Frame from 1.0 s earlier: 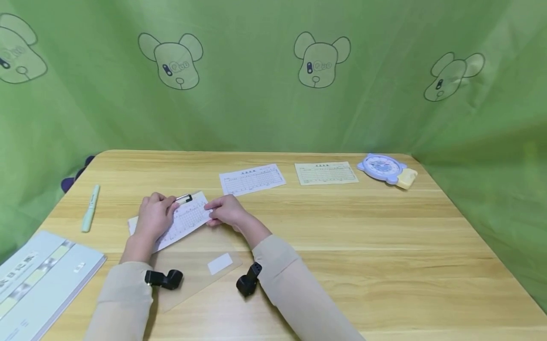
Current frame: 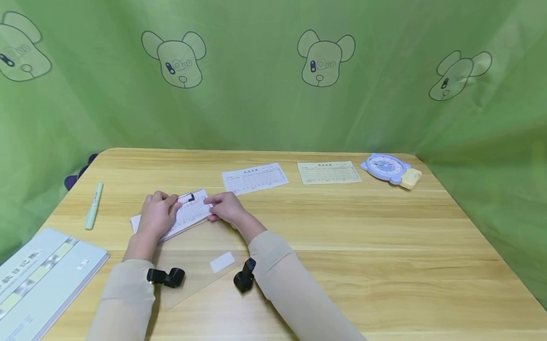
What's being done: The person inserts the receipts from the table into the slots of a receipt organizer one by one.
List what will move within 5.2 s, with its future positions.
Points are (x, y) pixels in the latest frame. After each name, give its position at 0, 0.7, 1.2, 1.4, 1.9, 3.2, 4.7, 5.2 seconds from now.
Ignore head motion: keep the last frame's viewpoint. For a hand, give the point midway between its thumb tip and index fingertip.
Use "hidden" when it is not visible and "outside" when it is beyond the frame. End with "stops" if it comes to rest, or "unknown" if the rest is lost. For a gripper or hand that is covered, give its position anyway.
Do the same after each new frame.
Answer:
white paper receipt: (255, 179) (255, 179) (255, 179) (254, 179) (254, 179) (254, 180) (223, 212) (200, 226)
right hand: (222, 207) (239, 202) (277, 174) (283, 169) (286, 171) (285, 177) (269, 202) (247, 211)

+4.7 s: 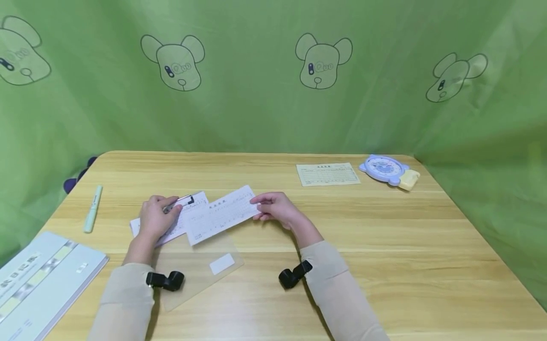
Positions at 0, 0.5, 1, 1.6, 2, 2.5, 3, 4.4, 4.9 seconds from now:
white paper receipt: (222, 214) (199, 228) (187, 229) (182, 227) (179, 223) (176, 218) stops
right hand: (268, 204) (246, 212) (231, 216) (225, 216) (224, 213) (222, 209) (222, 211) (328, 167) (355, 167)

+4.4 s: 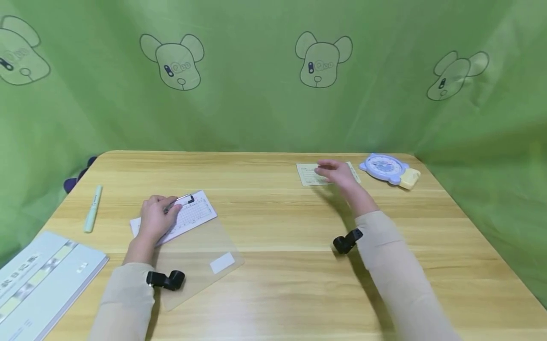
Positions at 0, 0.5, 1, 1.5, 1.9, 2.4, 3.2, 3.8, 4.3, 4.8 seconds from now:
yellow paper receipt: (326, 175) (326, 175) (326, 175) (325, 176) (325, 177) (323, 180) (298, 177) (241, 199) (211, 221) (188, 229)
right hand: (328, 166) (355, 166) (360, 173) (358, 177) (357, 178) (358, 181) (335, 181) (283, 194) (255, 204) (231, 210)

